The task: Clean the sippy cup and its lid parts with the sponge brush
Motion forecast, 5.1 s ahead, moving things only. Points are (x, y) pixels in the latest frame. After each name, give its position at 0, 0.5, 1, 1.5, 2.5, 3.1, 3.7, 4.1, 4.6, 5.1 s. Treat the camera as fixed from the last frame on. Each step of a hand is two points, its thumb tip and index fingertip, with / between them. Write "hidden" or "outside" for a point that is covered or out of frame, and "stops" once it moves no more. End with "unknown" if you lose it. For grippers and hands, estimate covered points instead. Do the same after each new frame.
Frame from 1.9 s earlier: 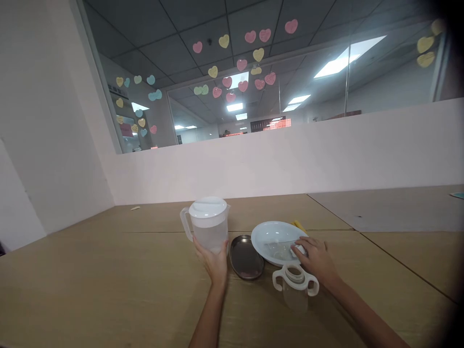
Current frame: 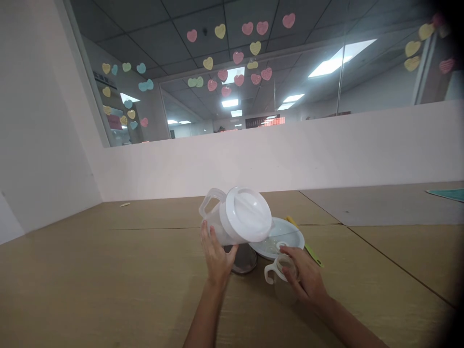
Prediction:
clear plastic pitcher with white lid: (236, 217) (248, 233) (250, 235) (246, 230) (205, 218) (204, 223) (202, 224) stops
left hand: (234, 240)/(212, 226) (239, 247)/(223, 235) (240, 248)/(224, 235) (238, 246)/(219, 234) (220, 233)/(187, 229) (217, 235)/(188, 232) (220, 234)/(185, 231) (260, 230)/(263, 222) (272, 240)/(268, 233) (279, 246)/(275, 244)
right hand: (286, 268)/(281, 250) (290, 264)/(285, 251) (291, 262)/(284, 255) (290, 262)/(284, 255) (286, 263)/(280, 260) (285, 263)/(280, 260) (289, 264)/(282, 257) (326, 239)/(322, 235) (305, 240)/(309, 235) (301, 250)/(297, 248)

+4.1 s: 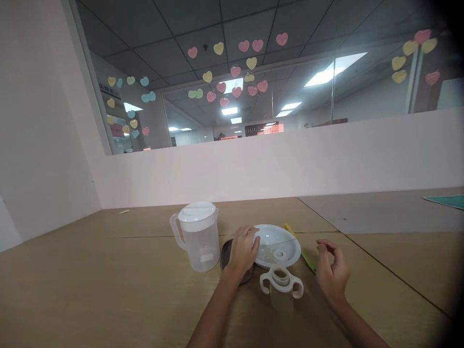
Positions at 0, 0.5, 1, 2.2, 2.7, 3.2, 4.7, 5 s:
yellow sponge brush with green handle: (302, 251) (302, 251) (302, 251) (297, 242) (299, 244) hidden (295, 229) (292, 231)
thin straw with white weighted end: hidden hidden hidden (267, 248) (261, 248) (264, 232) (236, 259) (235, 258)
left hand: (258, 238)/(260, 230) (270, 249)/(266, 241) (276, 255)/(273, 253) (269, 259)/(262, 253) (258, 252)/(258, 246) (264, 238)/(266, 230) (236, 239)/(236, 232) (242, 245)/(237, 241)
right hand: (323, 248)/(319, 244) (303, 249)/(308, 244) (299, 259)/(296, 257) (300, 258)/(297, 256) (300, 256)/(300, 253) unknown

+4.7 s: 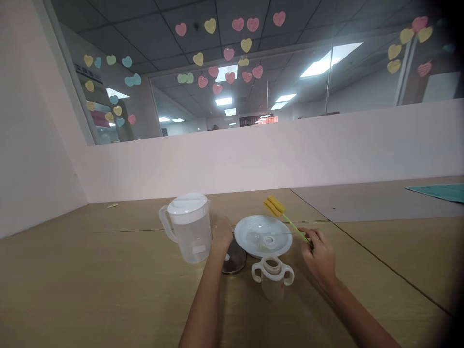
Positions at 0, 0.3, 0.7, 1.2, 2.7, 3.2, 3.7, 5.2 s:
yellow sponge brush with green handle: (288, 219) (284, 222) (285, 222) (283, 221) (280, 223) (272, 232) (277, 229) (279, 222)
clear plastic dome cap: (253, 239) (253, 239) (253, 239) (256, 232) (250, 216) (246, 209) (255, 216) hidden
left hand: (228, 231)/(229, 224) (234, 236)/(229, 233) (244, 223)/(243, 217) (264, 244)/(264, 233) (240, 203)/(249, 207) (236, 199)/(245, 203) (258, 216)/(257, 206) (250, 233)/(254, 226)
right hand: (308, 243)/(298, 231) (306, 243)/(297, 233) (305, 243)/(297, 234) (303, 242)/(295, 234) (301, 245)/(291, 236) (298, 250)/(286, 241) (302, 247)/(291, 239) (302, 244)/(294, 233)

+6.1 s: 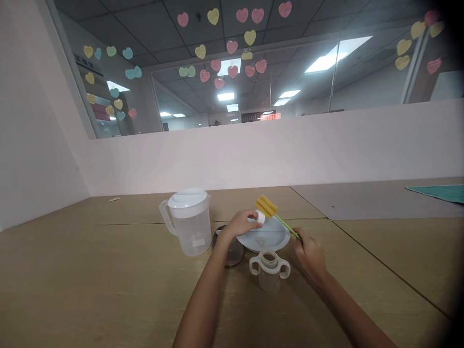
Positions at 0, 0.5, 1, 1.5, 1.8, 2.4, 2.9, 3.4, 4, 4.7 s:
yellow sponge brush with green handle: (279, 218) (276, 218) (276, 219) (275, 219) (274, 220) (276, 218) (275, 221) (274, 221) (271, 224) (276, 218)
white screw ring collar: (260, 217) (234, 218) (227, 244) (230, 246) stops
clear silicone spout: (261, 243) (261, 243) (261, 243) (261, 243) (261, 243) (251, 211) (248, 204) (248, 205) (244, 203) (248, 207)
left hand: (262, 225)/(259, 222) (236, 223)/(234, 220) (231, 249)/(231, 243) (231, 253)/(231, 245) (244, 234)/(244, 230) (258, 215)/(257, 216) (253, 207)/(250, 206) (253, 208)/(250, 209) (247, 208)/(246, 203) (253, 215)/(250, 204)

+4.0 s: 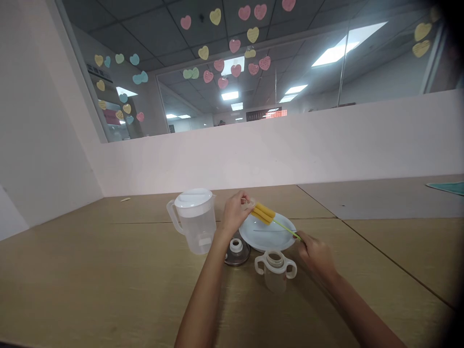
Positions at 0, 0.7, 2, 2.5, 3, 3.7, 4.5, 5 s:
clear silicone spout: (249, 202) (253, 206) (237, 254) (237, 254) (237, 254) (235, 253) stops
left hand: (252, 207)/(251, 202) (259, 214)/(255, 203) (239, 241)/(234, 241) (238, 236)/(235, 233) unknown

